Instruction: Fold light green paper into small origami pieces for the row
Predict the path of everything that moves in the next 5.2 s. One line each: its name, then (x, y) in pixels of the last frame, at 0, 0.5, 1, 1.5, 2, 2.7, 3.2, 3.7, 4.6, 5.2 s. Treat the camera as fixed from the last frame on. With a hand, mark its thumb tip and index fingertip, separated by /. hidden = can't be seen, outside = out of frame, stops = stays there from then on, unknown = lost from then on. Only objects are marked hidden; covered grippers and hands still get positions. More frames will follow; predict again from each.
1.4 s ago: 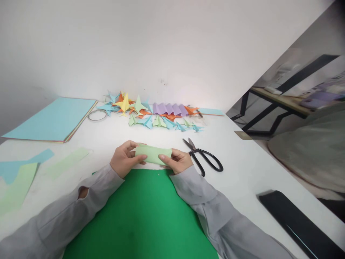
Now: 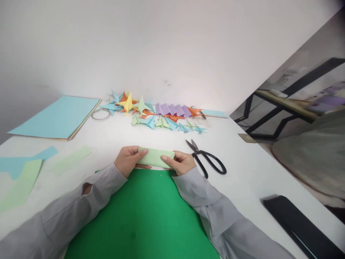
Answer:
light green paper sheet: (156, 158) (156, 158) (156, 158) (156, 158) (156, 158) (156, 159) (155, 159) (156, 160) (156, 161) (157, 170)
left hand: (151, 150)/(151, 154) (151, 150)/(151, 154) (152, 150)/(152, 154) (152, 150)/(151, 154) (152, 150)/(152, 155) (152, 149)/(152, 155) (150, 149)/(151, 154) (151, 151)/(153, 154) (150, 151)/(152, 155) (154, 159)/(156, 165)
right hand: (160, 157)/(164, 161) (161, 156)/(165, 162) (161, 156)/(166, 162) (162, 154)/(166, 162) (162, 154)/(166, 162) (162, 154)/(166, 163) (161, 153)/(171, 166) (159, 157)/(163, 161) (160, 156)/(165, 163) (157, 161)/(158, 162)

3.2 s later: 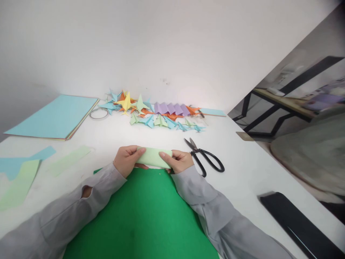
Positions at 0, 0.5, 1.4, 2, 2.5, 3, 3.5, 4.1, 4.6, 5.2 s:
light green paper sheet: (154, 158) (154, 159) (154, 160) (155, 168) (155, 168) (157, 161) (158, 160) (154, 168) stops
left hand: (149, 148)/(150, 153) (150, 150)/(152, 153) (149, 150)/(150, 154) (152, 158)/(154, 164) (157, 167)/(153, 164) (156, 160)/(145, 156) (154, 155)/(147, 151) (155, 175)/(152, 171) (154, 172)/(153, 168) (158, 173)/(154, 171)
right hand: (160, 152)/(169, 165) (158, 155)/(161, 160) (158, 155)/(164, 162) (155, 160)/(157, 161) (155, 161)/(158, 163) (159, 155)/(161, 157) (160, 153)/(162, 155) (155, 162)/(156, 164) (155, 159)/(156, 161) (156, 158)/(160, 161)

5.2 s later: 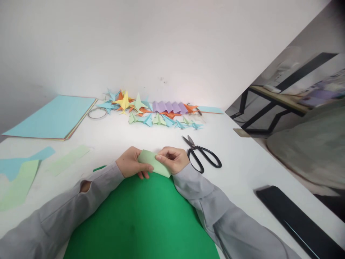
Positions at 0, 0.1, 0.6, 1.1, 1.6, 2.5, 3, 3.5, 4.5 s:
light green paper sheet: (154, 163) (155, 160) (157, 156) (155, 165) (155, 169) (154, 154) stops
left hand: (156, 170)/(153, 168) (157, 166)/(153, 166) (154, 156)/(146, 160) (156, 166)/(152, 168) (158, 166)/(153, 172) (154, 154)/(155, 159) (153, 152)/(153, 158) (152, 151)/(152, 156) (152, 152)/(150, 158)
right hand: (155, 156)/(158, 159) (156, 154)/(159, 156) (160, 150)/(162, 152) (155, 159)/(159, 160) (153, 160)/(155, 161) (149, 159)/(156, 145) (152, 157)/(156, 153) (155, 154)/(157, 153) (160, 147)/(159, 151)

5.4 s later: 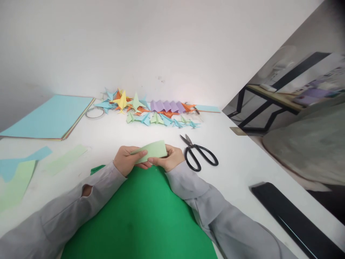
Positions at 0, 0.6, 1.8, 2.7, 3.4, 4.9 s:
light green paper sheet: (150, 152) (147, 149) (143, 141) (143, 142) (136, 137) (143, 141)
left hand: (151, 151)/(150, 158) (148, 148)/(146, 154) (145, 148)/(141, 148) (145, 150)/(139, 151) (141, 145)/(136, 143) (145, 150)/(138, 150)
right hand: (147, 159)/(151, 152) (154, 150)/(153, 151) (140, 149)/(143, 153) (142, 150)/(149, 155) (155, 137)/(162, 144) (144, 148)/(149, 152)

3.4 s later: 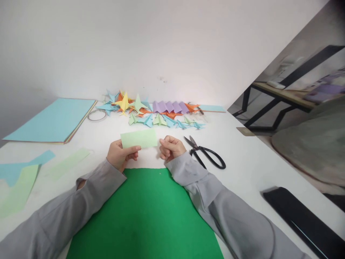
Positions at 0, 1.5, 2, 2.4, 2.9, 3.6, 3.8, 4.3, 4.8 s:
light green paper sheet: (139, 140) (146, 144) (149, 142) (153, 139) (145, 144) (150, 161) (150, 162) (151, 162) (143, 160)
left hand: (143, 148)/(138, 146) (148, 154)/(140, 154) (145, 150)/(141, 143) (138, 142)/(135, 137) (141, 146)/(144, 146) (149, 155)/(147, 153) (150, 155)/(148, 156) (148, 154)/(145, 157) (140, 141)/(136, 145)
right hand: (159, 140)/(166, 147) (147, 152)/(152, 156) (151, 149)/(155, 151) (155, 144)/(159, 148) (158, 140)/(159, 139) (148, 153)/(148, 153) (148, 153)/(148, 153) (151, 151)/(158, 152) (148, 158)/(155, 161)

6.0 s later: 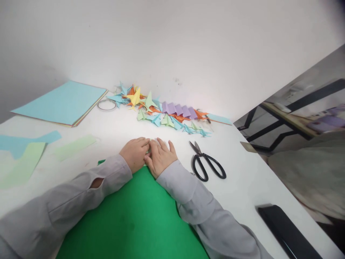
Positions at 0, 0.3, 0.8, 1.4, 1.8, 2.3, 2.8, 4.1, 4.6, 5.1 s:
light green paper sheet: (149, 151) (148, 151) (151, 149) (150, 154) (148, 154) (148, 149) (152, 144) (158, 145) (161, 144) (161, 148)
left hand: (150, 153)/(153, 148) (151, 153)/(153, 149) (150, 153)/(151, 146) (151, 154)/(150, 145) (139, 143)/(143, 137) (140, 138)/(143, 131) (148, 145)/(150, 135) (152, 143)/(152, 129) (157, 152)/(158, 150) (157, 150)/(153, 152)
right hand: (145, 155)/(149, 141) (143, 154)/(148, 138) (145, 164)/(148, 145) (149, 186)/(152, 166) (149, 166)/(158, 151) (150, 158)/(152, 149) (159, 150)/(155, 149) (158, 154)/(156, 150) (159, 148)/(160, 154) (159, 147)/(167, 142)

